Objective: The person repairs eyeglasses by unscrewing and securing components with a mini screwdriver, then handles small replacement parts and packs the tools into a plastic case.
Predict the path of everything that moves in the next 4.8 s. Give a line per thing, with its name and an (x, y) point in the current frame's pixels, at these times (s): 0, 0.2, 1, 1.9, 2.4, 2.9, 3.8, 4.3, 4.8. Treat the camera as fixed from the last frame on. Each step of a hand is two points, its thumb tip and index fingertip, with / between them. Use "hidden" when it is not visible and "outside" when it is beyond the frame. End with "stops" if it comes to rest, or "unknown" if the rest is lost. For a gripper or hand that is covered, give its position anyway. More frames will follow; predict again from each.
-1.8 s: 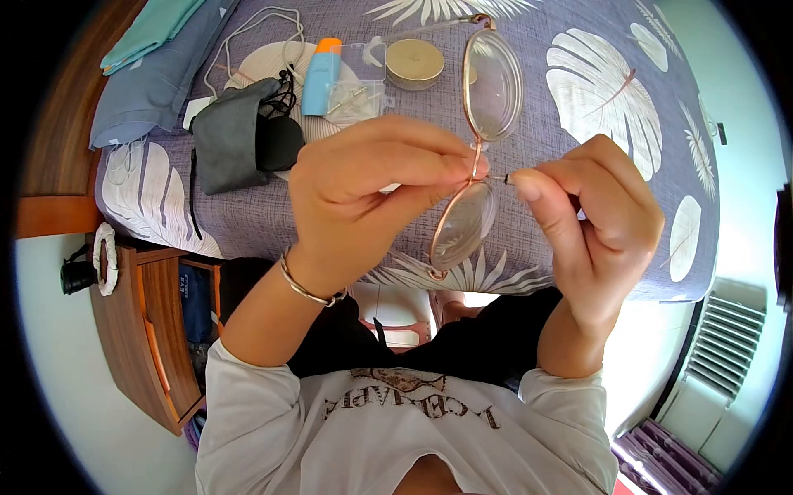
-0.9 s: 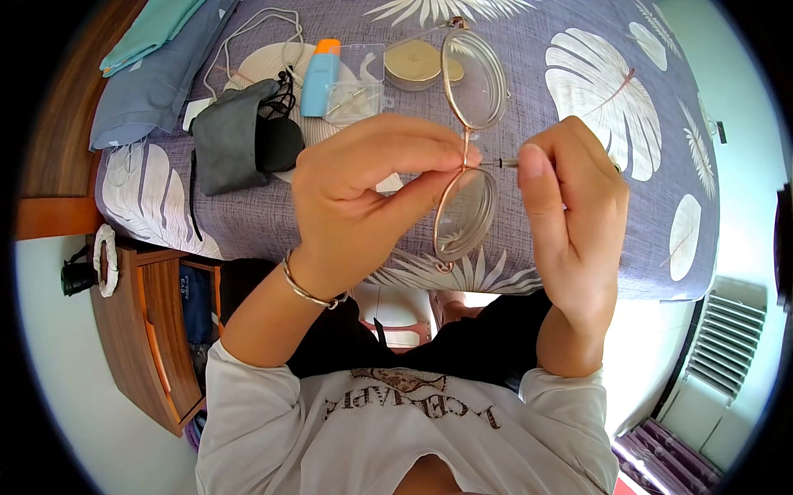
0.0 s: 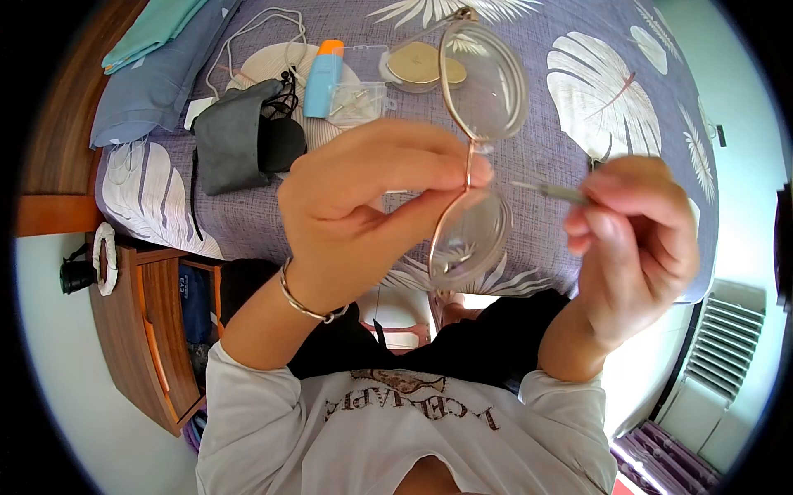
round metal-framed eyeglasses: (471, 165) (488, 228) (496, 247) (481, 160) (467, 133) (473, 139) (480, 146) (485, 221) (501, 269)
mini silver screwdriver: (558, 192) (584, 267) (564, 282) (523, 184) (503, 156) (503, 160) (522, 173) (611, 291) (553, 310)
left hand: (456, 195)/(459, 173) (477, 258)/(465, 233) (490, 310)/(467, 261) (469, 193)/(473, 175) (435, 160)/(456, 141) (441, 158)/(457, 146) (450, 169)/(463, 156) (484, 281)/(466, 243) (481, 338)/(476, 290)
right hand: (592, 208)/(598, 178) (595, 315)/(613, 278) (565, 324)/(595, 297) (568, 198)/(564, 184) (523, 170)/(541, 155) (513, 165)/(542, 164) (530, 145)/(541, 201) (577, 304)/(638, 290) (536, 331)/(575, 335)

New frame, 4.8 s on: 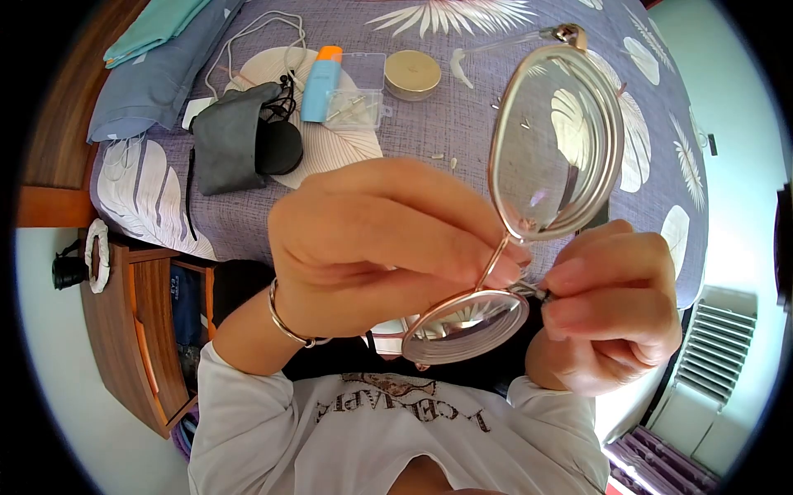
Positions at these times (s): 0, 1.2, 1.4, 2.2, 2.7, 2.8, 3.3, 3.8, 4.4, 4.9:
round metal-framed eyeglasses: (494, 260) (509, 235) (488, 185) (470, 150) (475, 159) (465, 147) (395, 99) (440, 141) (498, 195) (512, 176)
mini silver screwdriver: (543, 295) (549, 275) (527, 216) (491, 169) (503, 179) (528, 169) stops
left hand: (477, 324)/(472, 279) (478, 271)/(479, 245) (462, 216)/(474, 196) (444, 177)/(462, 158) (450, 184)/(466, 164) (444, 176)/(460, 155) (406, 148)/(400, 103) (435, 197)/(447, 160) (480, 229)/(485, 200) (343, 85)/(366, 75)
right hand: (528, 318)/(564, 319) (531, 294)/(567, 285) (541, 224)/(568, 217) (500, 169)/(521, 173) (516, 145)/(524, 215) (550, 139)/(545, 207) (531, 158)/(530, 153) (545, 183)/(572, 164) (484, 301)/(466, 332) (565, 145)/(572, 145)

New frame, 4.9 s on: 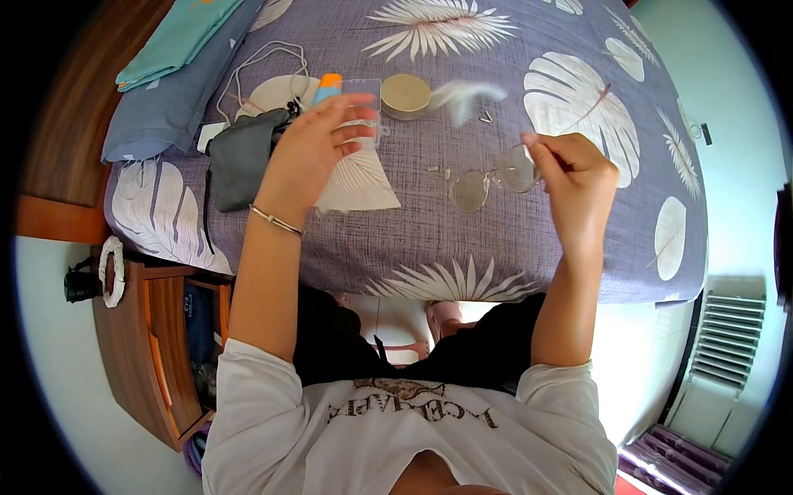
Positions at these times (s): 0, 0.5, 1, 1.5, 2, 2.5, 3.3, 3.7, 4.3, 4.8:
round metal-framed eyeglasses: (492, 176) (500, 175) (467, 193) (499, 226) (509, 255) (522, 266) (519, 270) (521, 275) (513, 252) (542, 258)
left hand: (345, 110)/(364, 100) (483, 225)/(470, 144) (390, 176)/(433, 150) (455, 293)/(443, 165) (401, 453)/(462, 173) (444, 400)/(489, 197) (408, 457)/(478, 196) (415, 452)/(481, 198) (401, 268)/(478, 200) (486, 333)/(519, 229)
right hand: (535, 144)/(542, 143) (570, 135)/(555, 154) (638, 195)/(619, 185) (530, 250)/(545, 246) (541, 292)/(545, 311) (541, 300)/(586, 328) (578, 328)/(675, 353) (587, 357)/(676, 361) (527, 261)/(588, 218) (553, 247)/(620, 193)

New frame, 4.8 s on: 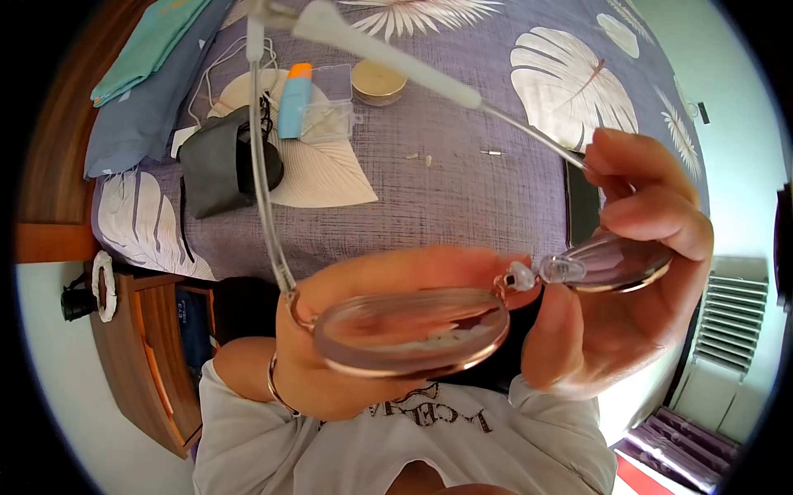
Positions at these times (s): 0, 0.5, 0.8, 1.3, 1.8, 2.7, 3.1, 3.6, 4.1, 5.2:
round metal-framed eyeglasses: (523, 287) (434, 362) (355, 348) (349, 318) (349, 323) (388, 340) (326, 335) (327, 354) (367, 256) (380, 274)
left hand: (444, 384)/(490, 242) (374, 381)/(333, 335) (355, 392)/(297, 281) (362, 348)/(333, 213) (342, 361)/(332, 229) (372, 385)/(326, 255) (372, 368)/(305, 245) (351, 344)/(290, 243) (339, 253)/(393, 176) (345, 272)/(401, 191)
right hand: (539, 271)/(638, 188) (442, 369)/(568, 238) (496, 370)/(537, 255) (467, 377)/(498, 330) (447, 364)/(480, 355) (442, 372)/(471, 356) (507, 330)/(545, 311) (509, 365)/(551, 356) (385, 300)/(450, 299) (461, 313)/(498, 266)

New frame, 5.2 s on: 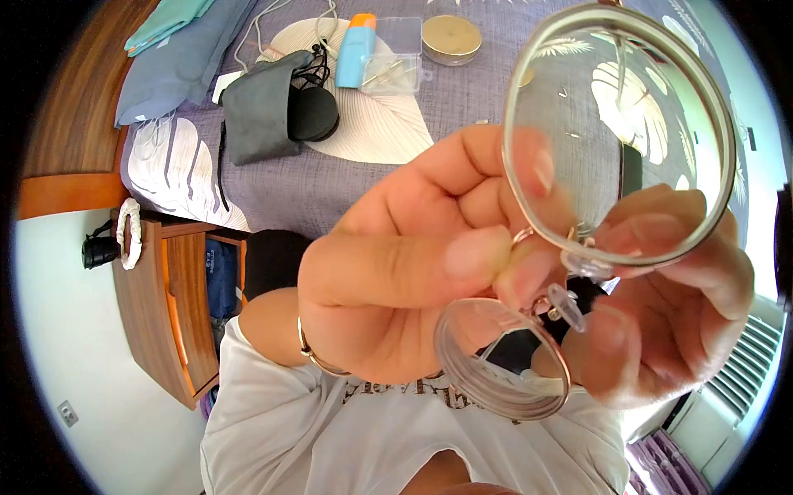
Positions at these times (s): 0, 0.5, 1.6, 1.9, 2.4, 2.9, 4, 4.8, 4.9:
round metal-framed eyeglasses: (515, 251) (522, 282) (447, 163) (474, 148) (631, 368) (535, 409) outside hidden hidden
left hand: (469, 243)/(550, 147) (525, 280)/(532, 169) (383, 137)/outside (421, 115)/(435, 83) (212, 159)/(213, 100) unknown
right hand: (597, 312)/(659, 264) (554, 281)/(613, 296) (547, 132)/(502, 70) (743, 167)/(738, 129) unknown

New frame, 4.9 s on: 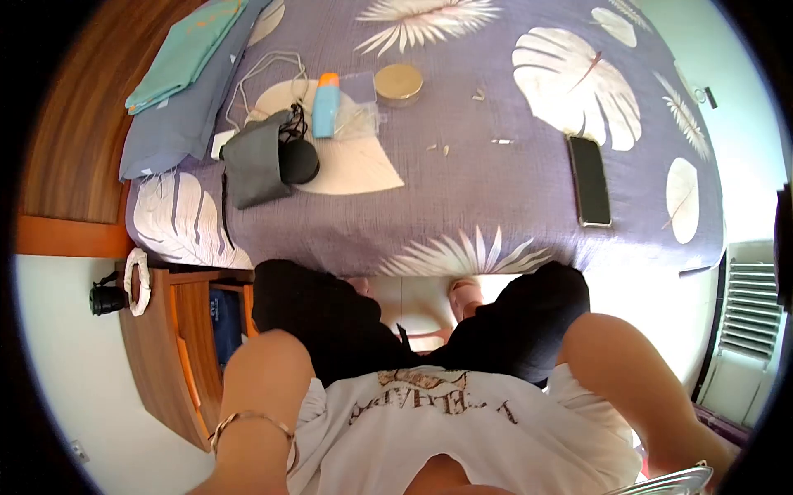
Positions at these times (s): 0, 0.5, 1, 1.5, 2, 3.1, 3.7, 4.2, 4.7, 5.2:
small translucent nose pad: (431, 147) (431, 147) (431, 147) (431, 147) hidden hidden hidden (416, 155) (414, 157) (399, 149)
small translucent nose pad: (446, 151) (446, 151) (446, 151) (446, 151) hidden (445, 148) (436, 152) (419, 169) (418, 173) (404, 161)

